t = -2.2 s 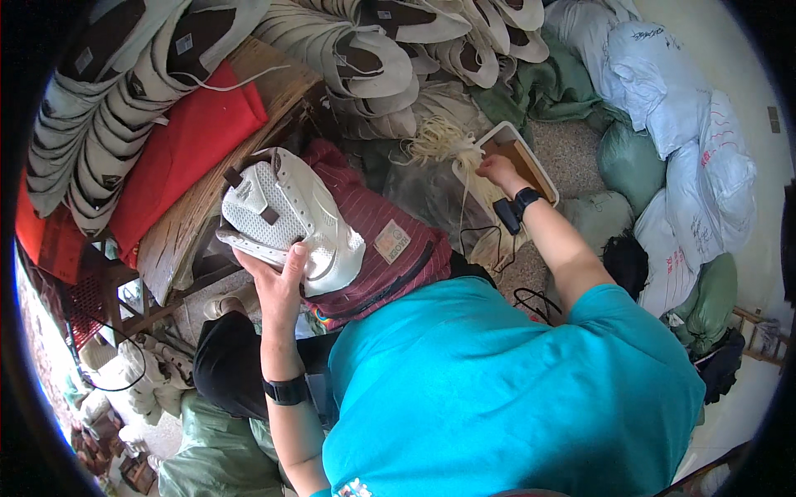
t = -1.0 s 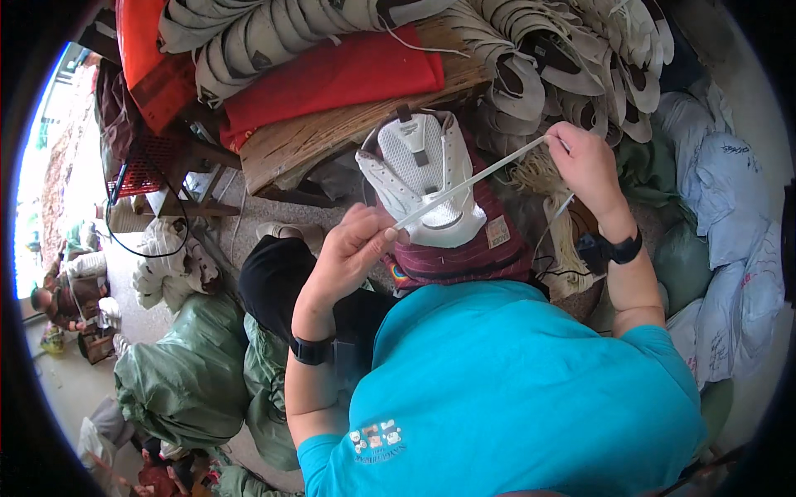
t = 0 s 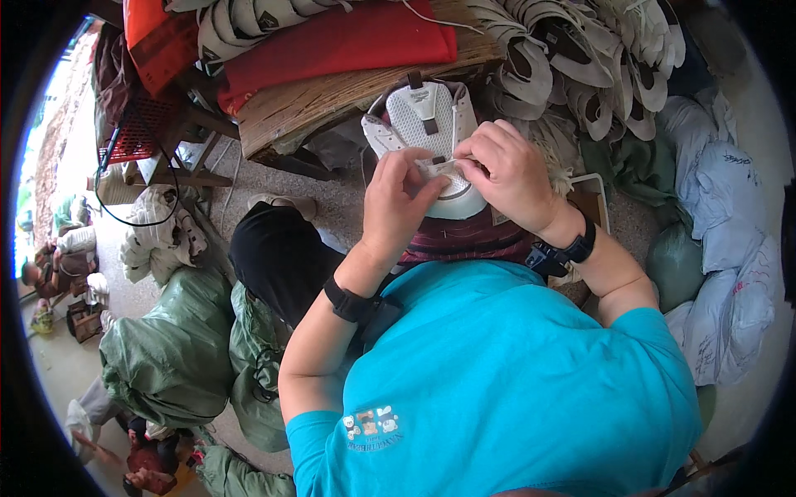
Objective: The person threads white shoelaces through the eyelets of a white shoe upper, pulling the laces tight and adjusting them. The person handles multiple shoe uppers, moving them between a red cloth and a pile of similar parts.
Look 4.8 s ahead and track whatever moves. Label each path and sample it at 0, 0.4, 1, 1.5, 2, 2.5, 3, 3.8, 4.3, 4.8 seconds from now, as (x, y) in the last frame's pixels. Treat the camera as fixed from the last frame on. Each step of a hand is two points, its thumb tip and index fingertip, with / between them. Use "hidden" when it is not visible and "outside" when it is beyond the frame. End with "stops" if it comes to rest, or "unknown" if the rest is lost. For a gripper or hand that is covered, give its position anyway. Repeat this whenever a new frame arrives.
white shoelace: (445, 163) (458, 160) (461, 160) (458, 159) (450, 161) (412, 158) (422, 162) (447, 159) stops
left hand: (441, 183)/(430, 157) (443, 188)/(436, 162) (444, 187)/(437, 161) (449, 186)/(437, 159) (438, 186)/(431, 161) (328, 168)/(332, 162) (175, 247)/(174, 239) (400, 175)/(402, 164) (414, 176)/(410, 180) (419, 168)/(415, 178)
right hand: (467, 161)/(469, 153) (465, 162)/(468, 155) (458, 163)/(463, 157) (457, 159)/(460, 150) (449, 165)/(446, 155) (461, 165)/(458, 156) (545, 169)/(541, 166) (587, 153)/(580, 152) (481, 129)/(474, 132) (479, 125)/(462, 135)

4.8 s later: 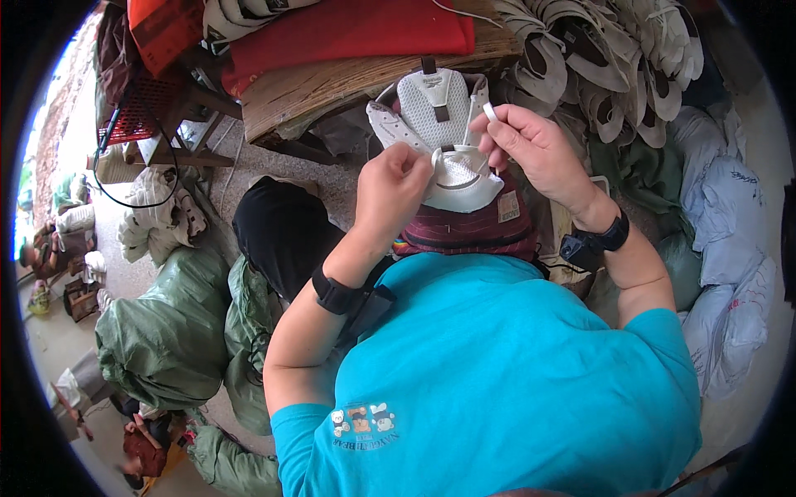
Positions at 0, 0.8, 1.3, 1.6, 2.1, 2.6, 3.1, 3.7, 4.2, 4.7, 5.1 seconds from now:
white shoe upper: (443, 139) (437, 139) (447, 138) (451, 134) (452, 137) (452, 147) (461, 147) (437, 136) (436, 139) (440, 147) (440, 147)
white shoelace: (454, 149) (445, 149) (450, 146) (446, 145) (459, 145) (463, 143) (474, 145) (425, 154) (426, 145) (426, 120) (429, 139)
left hand: (427, 161)/(423, 170) (417, 168)/(417, 155) (433, 116)/(428, 128) (424, 95)/(441, 110) (443, 116)/(451, 136) (459, 126)/(456, 137) (462, 134)/(462, 115) (385, 61)/(409, 60) (410, 80)/(416, 59) (420, 81)/(421, 67) (407, 85)/(419, 72)
right hand: (494, 122)/(475, 131) (475, 120)/(465, 123) (470, 154)/(473, 162) (473, 144)/(475, 154) (485, 150)/(498, 153) (479, 151)/(478, 121) (486, 146)/(486, 127) (457, 122)/(451, 112) (455, 124)/(451, 116) (437, 96)/(432, 80) (456, 108)/(454, 98)

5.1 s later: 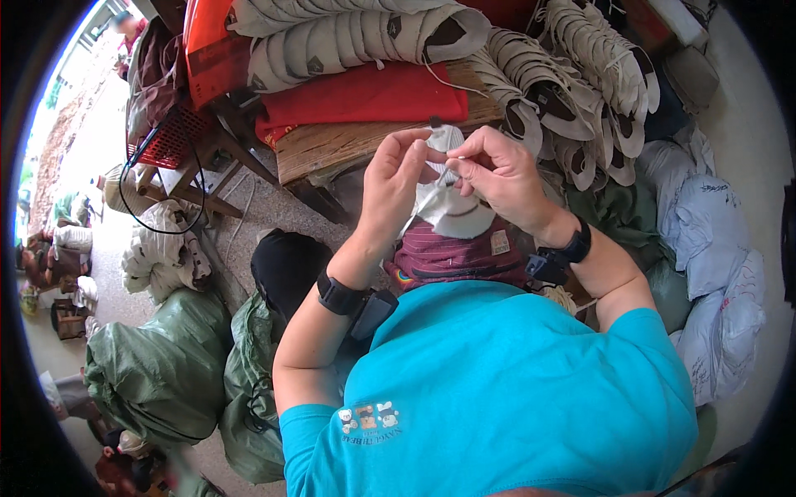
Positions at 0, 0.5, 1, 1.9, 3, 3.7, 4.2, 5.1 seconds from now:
white shoe upper: (448, 193) (447, 170) (435, 183) (435, 183) (446, 185) stops
white shoelace: (438, 184) (500, 156) (442, 152) (437, 133) (438, 190) (447, 191) (447, 187) (441, 194)
left hand: (421, 143)/(428, 135) (480, 200)/(492, 206) (413, 78)/(449, 103) (383, 46)/(436, 59) (203, 216)/(206, 221) (188, 227)/(192, 220) (401, 186)/(416, 194) (422, 191)/(414, 206)
right hand: (457, 159)/(456, 152) outside (447, 196)/(446, 188) (434, 217)/(434, 212) (515, 125)/(506, 121) (636, 182)/(634, 173) (481, 168)/(476, 168) (470, 183)/(469, 171)

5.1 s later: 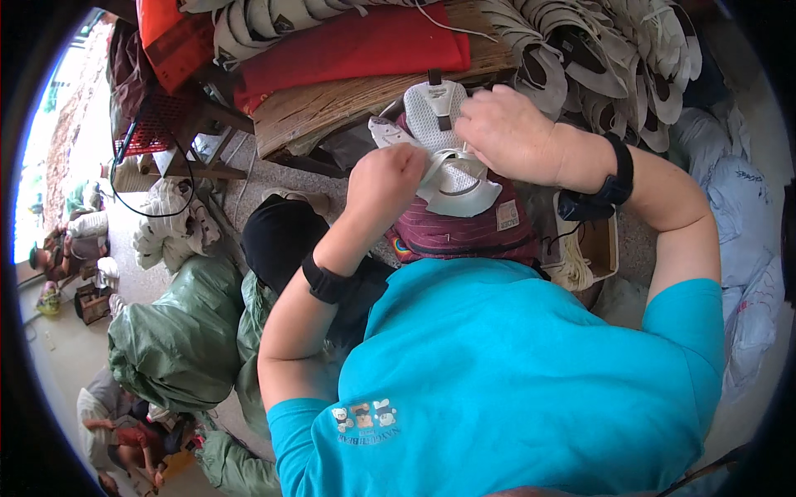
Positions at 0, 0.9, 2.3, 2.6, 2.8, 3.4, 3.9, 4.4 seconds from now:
white shoe upper: (443, 152) (443, 151) (442, 147) (429, 174) (429, 174) (443, 146) stops
white shoelace: (442, 157) (446, 154) hidden (482, 119) (415, 130) (421, 140) (420, 143) (428, 137)
left hand: (419, 153)/(412, 168) (421, 147)/(410, 152) (415, 157)/(421, 144) (483, 137)/(498, 125) (294, 88)/(328, 80) (259, 148)/(281, 141) (255, 154)/(277, 143) (390, 163)/(384, 152)

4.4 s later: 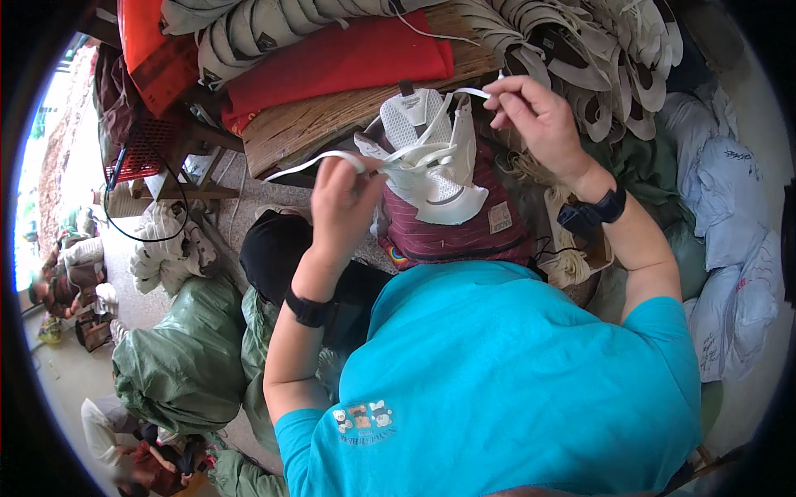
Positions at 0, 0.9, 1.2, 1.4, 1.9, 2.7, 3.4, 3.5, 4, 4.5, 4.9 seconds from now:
white shoelace: (417, 147) (437, 142) (432, 142) (435, 141) (429, 148) (432, 153) stops
left hand: (381, 175)/(375, 165) (382, 153)/(381, 148) (209, 172)/(223, 176) (192, 180)/(202, 175) (300, 158)/(322, 152) (394, 161)/(408, 183) (386, 165)/(386, 142) (389, 166)/(385, 151) (407, 125)/(406, 137) (401, 144)/(398, 142) (413, 145)/(408, 138)
right hand: (505, 99)/(490, 91) (670, 29)/(665, 20) (695, 50)/(694, 40) (683, 56)/(681, 51) (475, 121)/(472, 122) (466, 133)/(470, 130) (470, 136)/(461, 119) (467, 138)/(465, 123) (437, 119)/(447, 127) (449, 120)/(443, 113) (444, 128)/(442, 121)

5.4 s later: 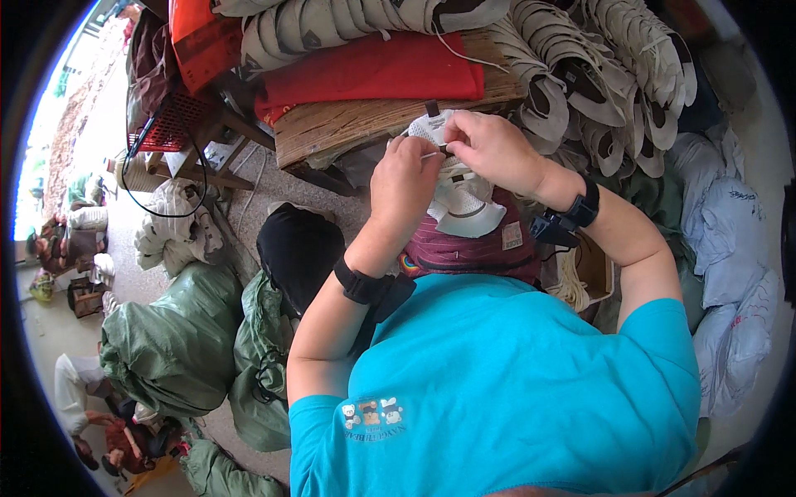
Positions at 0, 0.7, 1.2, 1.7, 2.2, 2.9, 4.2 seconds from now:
white shoelace: (450, 171) (442, 173) (448, 184) (457, 169) (471, 169) (449, 184) (462, 161)
left hand: (437, 159)/(427, 152) (402, 153)/(410, 141) (419, 168)/(417, 158) (431, 167)/(428, 164) (445, 158)/(438, 156) (443, 157)/(438, 152) (445, 171)/(431, 166)
right hand: (454, 145)/(453, 134) (391, 105)/(387, 98) (427, 145)/(426, 140) (454, 252)/(449, 252) (464, 245)/(459, 246) (472, 156)/(476, 147) (489, 112)/(491, 109)

